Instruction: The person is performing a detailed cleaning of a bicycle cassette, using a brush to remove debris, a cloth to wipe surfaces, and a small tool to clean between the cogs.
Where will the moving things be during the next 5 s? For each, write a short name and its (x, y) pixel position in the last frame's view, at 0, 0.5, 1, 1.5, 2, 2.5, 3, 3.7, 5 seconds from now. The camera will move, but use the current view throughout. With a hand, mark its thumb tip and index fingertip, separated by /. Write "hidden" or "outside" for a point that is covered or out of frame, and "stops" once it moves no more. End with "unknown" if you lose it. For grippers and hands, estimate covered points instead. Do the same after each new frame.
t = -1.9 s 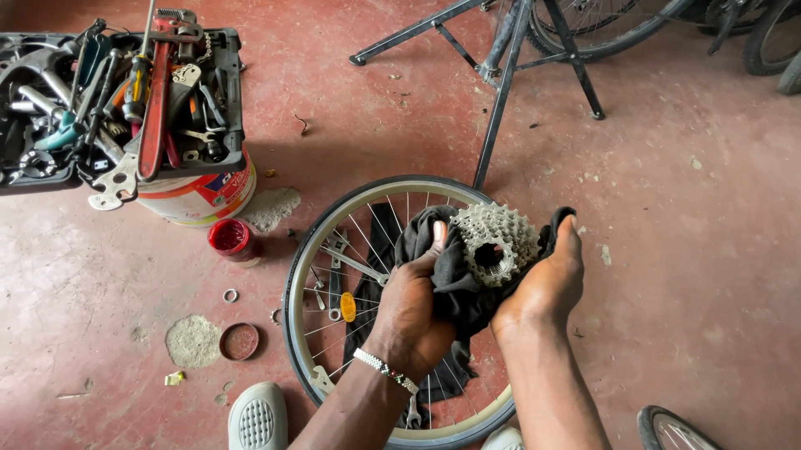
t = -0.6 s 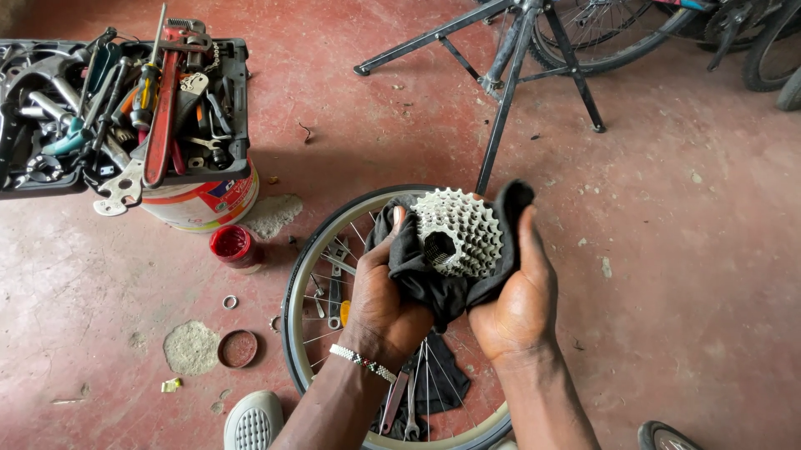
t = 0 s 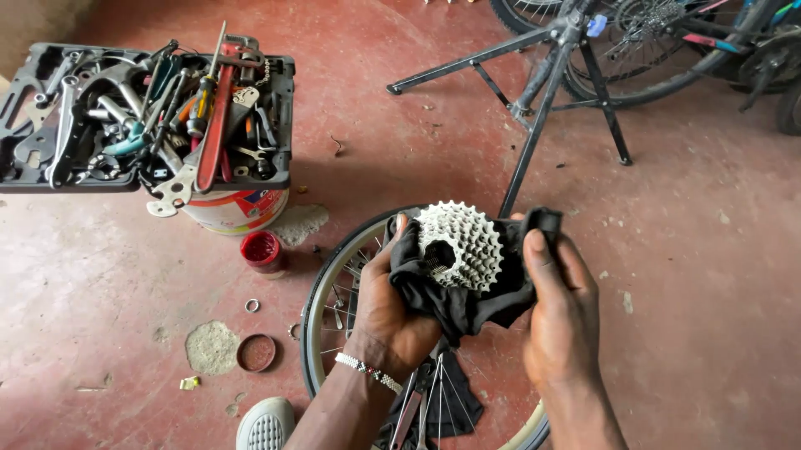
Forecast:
silver bicycle cassette: (458, 246) (268, 170) (109, 165) (93, 165) (114, 165) (302, 195) (416, 220) (414, 207) (405, 232)
black cleaning rag: (473, 297) (284, 221) (120, 203) (104, 202) (116, 204) (281, 217) (387, 263) (384, 254) (395, 284)
screwdriver with yellow and black handle: (206, 87) (206, 87) (206, 87) (209, 99) (187, 88) (351, 153) (496, 308) (466, 337) (467, 340)
left hand: (406, 216)/(448, 218) (213, 139)/(236, 156) (40, 149)/(70, 156) (24, 146)/(62, 153) (42, 149)/(76, 155) (253, 171)/(267, 169) (358, 192)/(397, 187) (389, 217)/(403, 211) (366, 202)/(396, 201)
right hand: (533, 243)/(516, 221) (316, 132)/(310, 143) (161, 105)/(200, 90) (185, 91)/(237, 70) (177, 87)/(196, 87) (341, 159)/(332, 164) (489, 278)/(470, 260) (456, 312)/(425, 281) (465, 310)/(435, 323)

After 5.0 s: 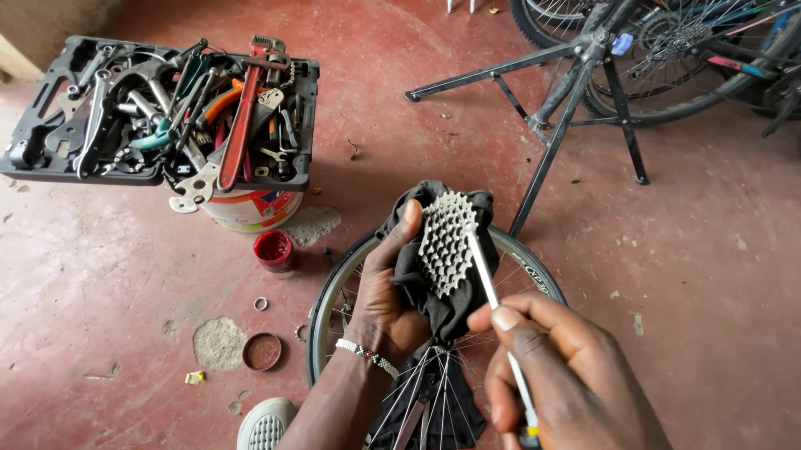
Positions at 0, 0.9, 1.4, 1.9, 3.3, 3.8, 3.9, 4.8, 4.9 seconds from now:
silver bicycle cassette: (448, 243) (468, 241) (455, 252) (455, 252) (460, 250) (450, 254) (470, 279) (479, 281) (463, 276)
black cleaning rag: (436, 294) (427, 268) (418, 266) (421, 272) (425, 272) (457, 306) (468, 332) (454, 295) (436, 288)
screwdriver with yellow and black handle: (511, 356) (535, 340) (511, 359) (495, 362) (494, 363) (562, 349) (564, 346) (533, 372) (491, 398)
left hand: (413, 211)/(441, 211) (437, 216)/(462, 219) (426, 209)/(445, 216) (427, 211)/(447, 217) (423, 213)/(441, 216) (412, 207)/(456, 227) (433, 217)/(482, 239) (467, 251)/(470, 256) (448, 250)/(455, 254)
right hand: (509, 326)/(474, 336) (509, 301)/(500, 244) (491, 321)/(459, 281) (477, 320)/(448, 275) (465, 308)/(443, 305) (565, 260)/(532, 287) (571, 263)/(536, 283) (579, 267)/(524, 279) (537, 300)/(490, 321)

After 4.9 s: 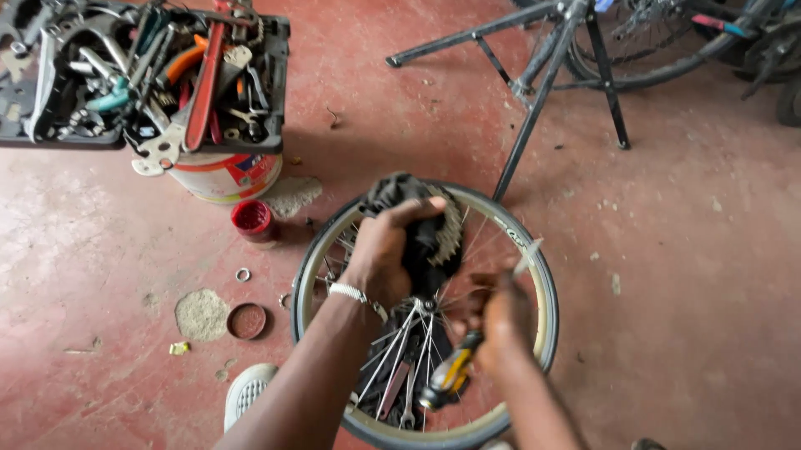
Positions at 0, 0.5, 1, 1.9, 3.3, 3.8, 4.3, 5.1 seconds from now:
silver bicycle cassette: (446, 231) (419, 278) (424, 266) (458, 297) (395, 374) (390, 394) (390, 393) (403, 390)
black cleaning rag: (419, 244) (400, 290) (422, 294) (450, 313) (410, 391) (400, 401) (402, 401) (415, 402)
screwdriver with yellow and black handle: (471, 340) (388, 398) (322, 382) stops
left hand: (431, 205)/(438, 210) (401, 251)/(395, 259) (406, 236)/(421, 242) (456, 280)/(446, 284) (387, 351)/(389, 355) (393, 370)/(377, 370) (400, 362)/(380, 369) (406, 361)/(386, 370)
right hand: (519, 258)/(473, 279) (382, 391)/(372, 417) (421, 299)/(417, 280) (480, 282)/(469, 292) (424, 321)/(443, 303) (422, 300)/(435, 294) (442, 305)/(449, 295) (437, 298)/(450, 302)

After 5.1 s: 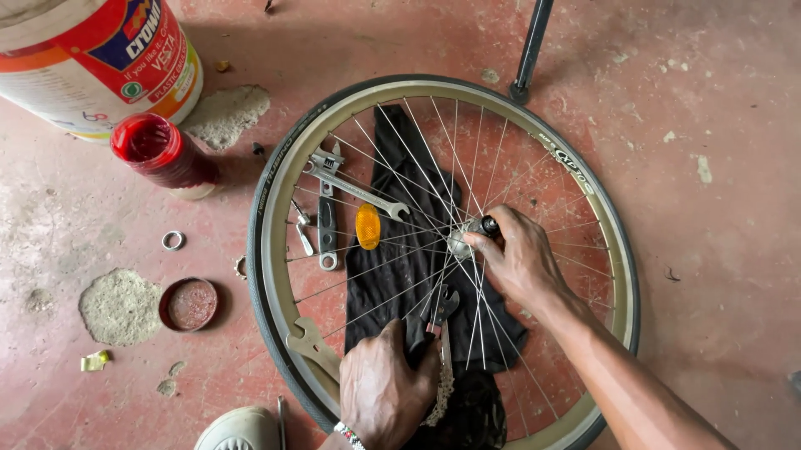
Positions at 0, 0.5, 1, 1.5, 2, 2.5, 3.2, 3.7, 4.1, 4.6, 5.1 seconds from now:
silver bicycle cassette: (441, 392) (434, 393) (432, 394) (423, 397) (422, 393) (420, 385) (415, 383) (390, 362) (451, 283) (497, 244) (489, 241)
black cleaning rag: (466, 410) (459, 407) (459, 409) (451, 409) (449, 412) (449, 412) (445, 412) (418, 398) (436, 343) (422, 351) (439, 382)
left hand: (436, 344)/(405, 364) (434, 341)/(400, 368) (422, 352)/(397, 368) (415, 360)/(392, 365) (415, 351)/(386, 365) (412, 344)/(393, 356) (411, 342)/(389, 355) (390, 322)/(371, 334) (408, 259)/(423, 275) (450, 439)/(448, 422) (465, 279)/(457, 239)
right hand: (465, 233)/(486, 236) (474, 245)/(484, 222) (460, 226)/(488, 225) (476, 254)/(479, 233) (487, 257)/(471, 222) (481, 260)/(469, 220) (470, 254)/(469, 222) (476, 245)/(467, 224) (449, 309)/(449, 269) (523, 254)/(535, 219) (506, 263)/(510, 214)

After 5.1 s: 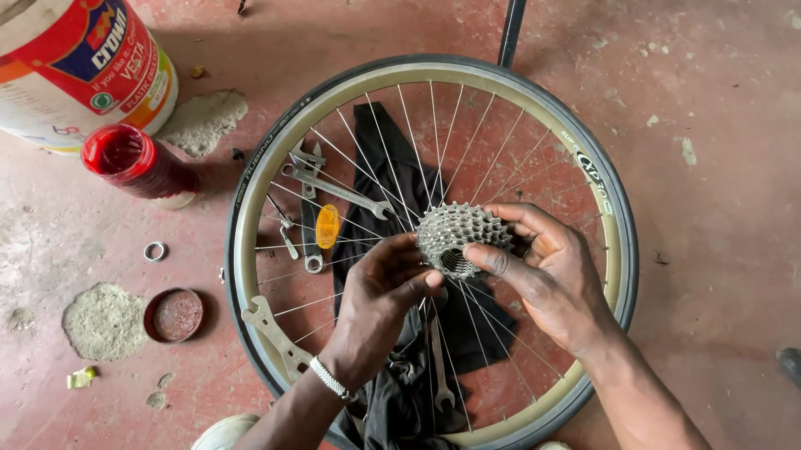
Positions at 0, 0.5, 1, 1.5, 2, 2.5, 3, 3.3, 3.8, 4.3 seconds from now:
silver bicycle cassette: (461, 240) (449, 248) (442, 254) (446, 260) (446, 268) (436, 299) (440, 268) (434, 250) stops
left hand: (438, 280)/(430, 240) (431, 286)/(415, 238) (433, 293)/(412, 264) (430, 282)/(413, 276) (427, 280)/(419, 248) (414, 313)/(406, 275) (418, 281)/(409, 252) (423, 273)/(409, 227) (423, 262)/(411, 222) (424, 255)/(421, 223)
right hand: (476, 262)/(481, 212) (477, 246)/(469, 213) (474, 250)/(469, 215) (480, 249)/(473, 221) (475, 255)/(458, 229) (458, 320)/(451, 292) (445, 307)/(448, 263) (425, 282)/(446, 259) (426, 279)/(446, 260) (432, 266)/(449, 262)

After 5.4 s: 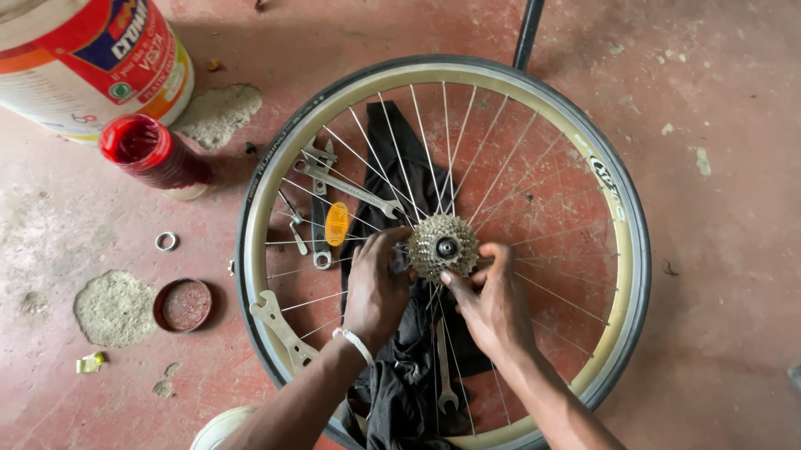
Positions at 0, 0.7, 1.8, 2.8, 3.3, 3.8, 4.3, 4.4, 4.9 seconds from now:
silver bicycle cassette: (443, 247) (423, 239) stops
black cleaning rag: (400, 381) (400, 381) (400, 381) (400, 381) (400, 381) (400, 381) (395, 392) (396, 384) (417, 357)
small toothed sprocket: (232, 266) hidden (207, 301) (240, 231) (410, 245) (425, 257) (369, 253) (377, 252) (389, 256)
small metal lockring: (165, 241) (165, 241) (206, 241) (255, 222) (392, 225) (417, 245) (365, 289) (370, 292) hidden
left hand: (412, 272)/(412, 233) (222, 278)/(215, 281) (170, 252)/(162, 241) (185, 222)/(195, 221) (349, 236)/(363, 219) (399, 250)/(417, 244) (361, 249)/(376, 236) (367, 252)/(384, 237) (388, 254)/(398, 247)
right hand: (451, 273)/(487, 253) (341, 302)/(345, 304) (221, 309)/(223, 299) (246, 248)/(259, 217) (435, 253)/(419, 235) (442, 264)/(434, 246) (396, 344)/(410, 360) (397, 335)/(403, 342) (407, 281)/(407, 260)

